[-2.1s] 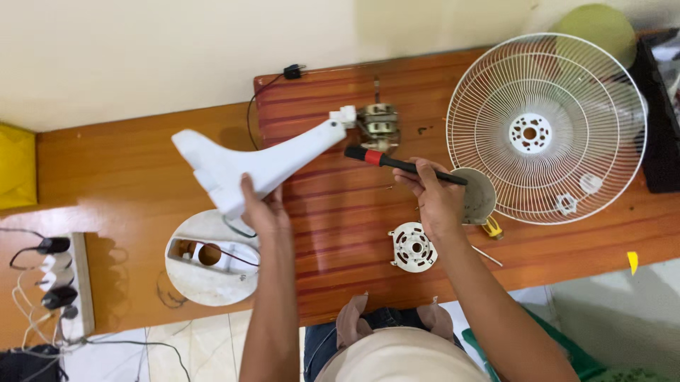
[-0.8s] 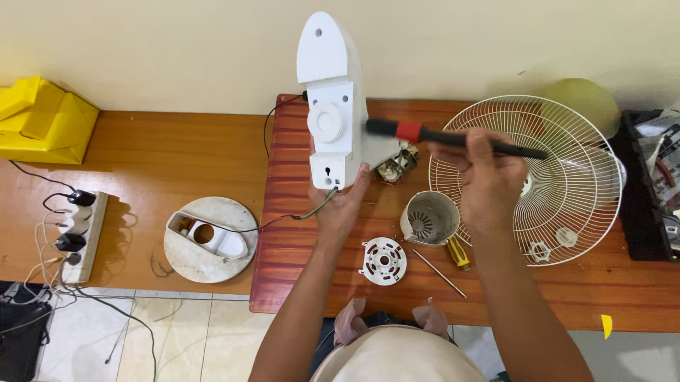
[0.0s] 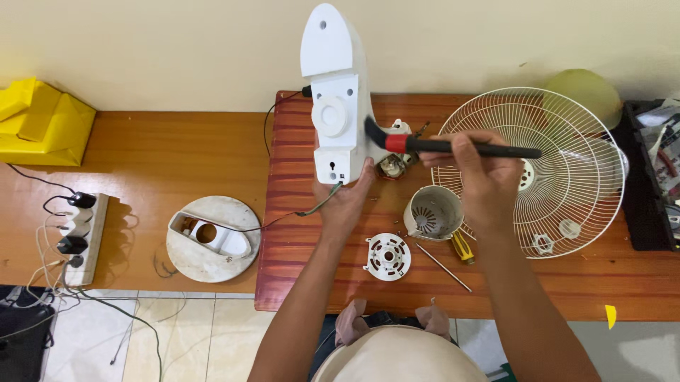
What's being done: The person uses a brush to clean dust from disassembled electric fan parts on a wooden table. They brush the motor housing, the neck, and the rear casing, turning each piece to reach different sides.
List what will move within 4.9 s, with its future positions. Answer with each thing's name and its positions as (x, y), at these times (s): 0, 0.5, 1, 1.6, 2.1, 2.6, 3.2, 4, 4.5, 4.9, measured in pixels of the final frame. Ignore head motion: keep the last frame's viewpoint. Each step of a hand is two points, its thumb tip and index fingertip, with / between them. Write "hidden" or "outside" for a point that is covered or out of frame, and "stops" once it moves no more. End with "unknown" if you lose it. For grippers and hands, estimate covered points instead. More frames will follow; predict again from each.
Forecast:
white fan neck housing with attached motor: (342, 110) (350, 116) (352, 120) (356, 127) (348, 132) (340, 152) (338, 159) (348, 128) (358, 97) (361, 85)
black brush with red band: (453, 146) (475, 138) (501, 105) (488, 105) (454, 153) (449, 157) (434, 159) (455, 139) (450, 138) (431, 155)
left hand: (370, 163)/(353, 147) (373, 175)/(351, 149) (370, 178)/(361, 166) (369, 187)/(357, 169) (356, 193)/(329, 159) (341, 207)/(309, 173) (341, 213)/(309, 180) (344, 180)/(292, 135) (360, 143)/(311, 99) (363, 141)/(308, 100)
right hand: (460, 136)/(454, 134) (495, 119)/(489, 123) (519, 95)/(507, 101) (514, 106)/(502, 106) (475, 151)/(464, 146) (489, 152)/(467, 161) (448, 155)/(431, 152) (466, 141)/(460, 134) (436, 137)/(438, 122) (413, 151)/(416, 138)

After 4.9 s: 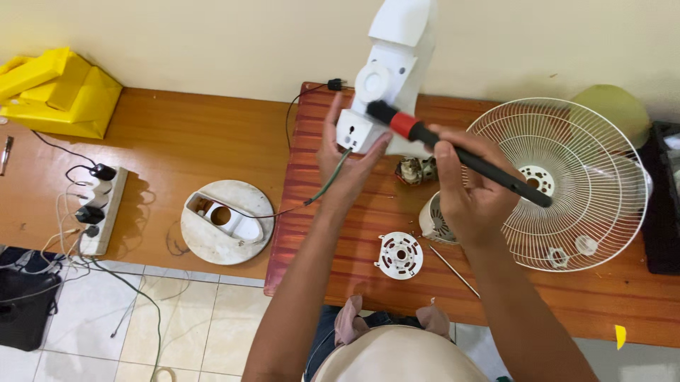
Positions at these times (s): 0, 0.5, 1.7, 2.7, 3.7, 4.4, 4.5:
white fan neck housing with attached motor: (391, 83) (385, 70) (387, 77) (388, 87) (378, 83) (381, 78) (382, 75)
black brush with red band: (459, 154) (407, 84) (425, 103) (484, 111) (419, 106) (435, 71) (437, 62)
right hand: (442, 148)/(445, 136) (375, 82)/(385, 84) (396, 98)/(398, 99) (467, 109)/(473, 95) (391, 99)/(395, 88) (402, 58)/(412, 63) (406, 58)/(411, 62)

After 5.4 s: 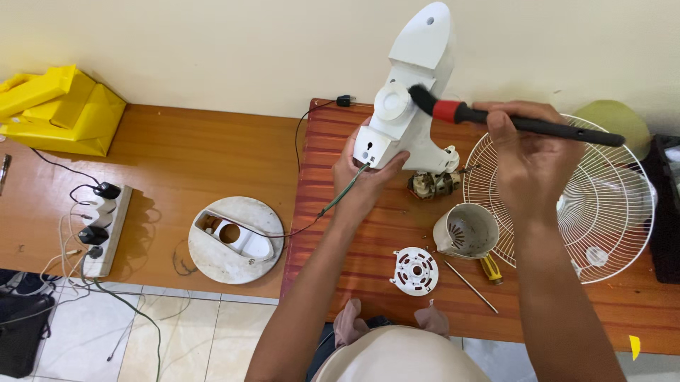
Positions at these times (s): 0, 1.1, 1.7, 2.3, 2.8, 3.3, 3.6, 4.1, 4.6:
white fan neck housing with attached motor: (411, 101) (417, 103) (420, 108) (426, 110) (425, 111) (422, 111) (420, 112) (421, 111) (409, 116)
black brush with red band: (515, 122) (509, 129) (509, 110) (543, 87) (510, 109) (515, 125) (512, 126) (515, 130) (541, 105)
left hand: (408, 156)/(377, 120) (413, 160)/(389, 130) (416, 177)/(414, 186) (423, 107)/(408, 65) (436, 115)/(412, 67) (426, 120)/(420, 73) (422, 120)/(411, 89) (419, 116)/(391, 78) (423, 135)/(385, 101)
right hand: (493, 112)/(496, 111) (526, 123)/(502, 124) (517, 101)/(482, 105) (528, 77)/(495, 85) (473, 94)/(465, 88) (468, 110)/(461, 100) (453, 108)/(451, 96) (467, 103)/(463, 94) (527, 83)/(497, 81)

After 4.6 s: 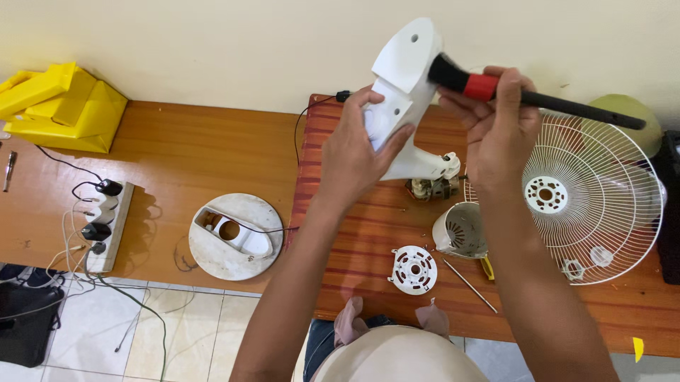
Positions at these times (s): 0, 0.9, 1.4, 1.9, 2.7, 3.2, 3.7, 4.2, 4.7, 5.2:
white fan neck housing with attached motor: (398, 111) (372, 137) (383, 142) (389, 144) (371, 146) (373, 144) (381, 137) (376, 139) (367, 135) (362, 136)
black brush with red band: (534, 99) (464, 139) (477, 139) (488, 126) (468, 133) (473, 118) (498, 73) (477, 118) (456, 136) (442, 135)
left hand: (412, 131)/(374, 97) (392, 157)/(342, 129) (402, 160)/(353, 133) (412, 156)/(360, 135) (394, 159)/(349, 134) (405, 144)/(347, 93) (420, 113)/(374, 54) (410, 108)/(368, 54) (398, 131)/(333, 78) (390, 135)/(327, 88)
right hand: (518, 76)/(489, 75) (464, 125)/(429, 129) (453, 130)/(433, 127) (477, 114)/(444, 111) (458, 118)/(424, 119) (464, 102)/(432, 103) (470, 64)/(441, 69) (452, 99)/(431, 100) (434, 119)/(415, 126) (439, 118)/(414, 126)

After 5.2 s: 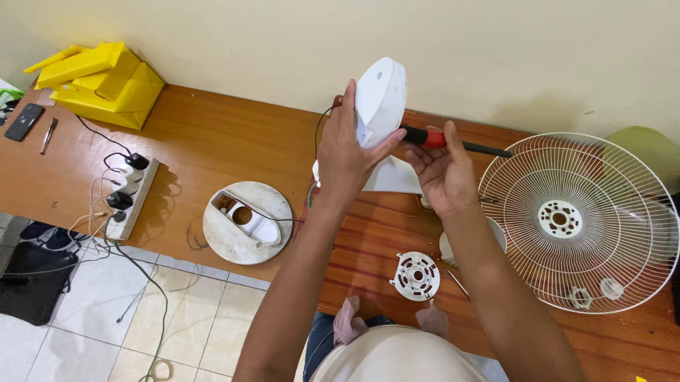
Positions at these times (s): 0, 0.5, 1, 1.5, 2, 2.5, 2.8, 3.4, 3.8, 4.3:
white fan neck housing with attached motor: (376, 133) (380, 129) (390, 125) (372, 131) (354, 136) (348, 134) (338, 136) (325, 149) (304, 169) (324, 197)
black brush with red band: (455, 143) (461, 143) (474, 143) (460, 139) (474, 99) (441, 104) (415, 115) (396, 129) (376, 166) (394, 195)
left hand: (403, 135)/(348, 83) (406, 131)/(351, 77) (422, 121)/(366, 67) (398, 130)/(342, 75) (374, 136)/(328, 70) (365, 138)/(322, 72) (357, 138)/(313, 74) (338, 155)/(304, 96) (311, 167)/(277, 122) (316, 196)/(278, 169)
right hand: (453, 126)/(428, 132) (457, 126)/(434, 130) (457, 126)/(438, 128) (457, 118)/(438, 120) (468, 77)/(446, 79) (429, 79)/(411, 79) (400, 94)/(381, 101) (386, 109)/(366, 110) (353, 155)/(348, 155) (369, 183)/(369, 183)

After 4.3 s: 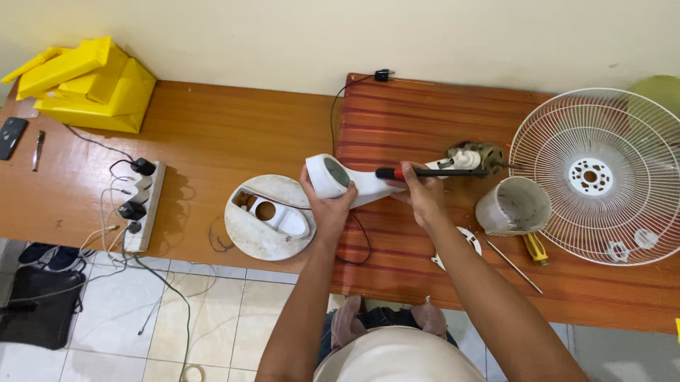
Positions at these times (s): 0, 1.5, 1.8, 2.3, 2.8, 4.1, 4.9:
white fan neck housing with attached motor: (363, 184) (383, 180) stops
black brush with red band: (431, 173) (418, 195) (416, 198) (403, 190) (406, 189) (382, 214) (381, 209)
left hand: (355, 184)/(310, 161) (344, 156)/(341, 152) (341, 156)/(342, 152) (339, 158)/(341, 153) (335, 158)/(342, 154) stops
right hand: (405, 163)/(402, 164) (413, 194)/(413, 188) (413, 193)/(407, 191) (408, 185)/(395, 184) (406, 184)/(397, 182) (377, 197)/(365, 182) (374, 195)/(359, 177)

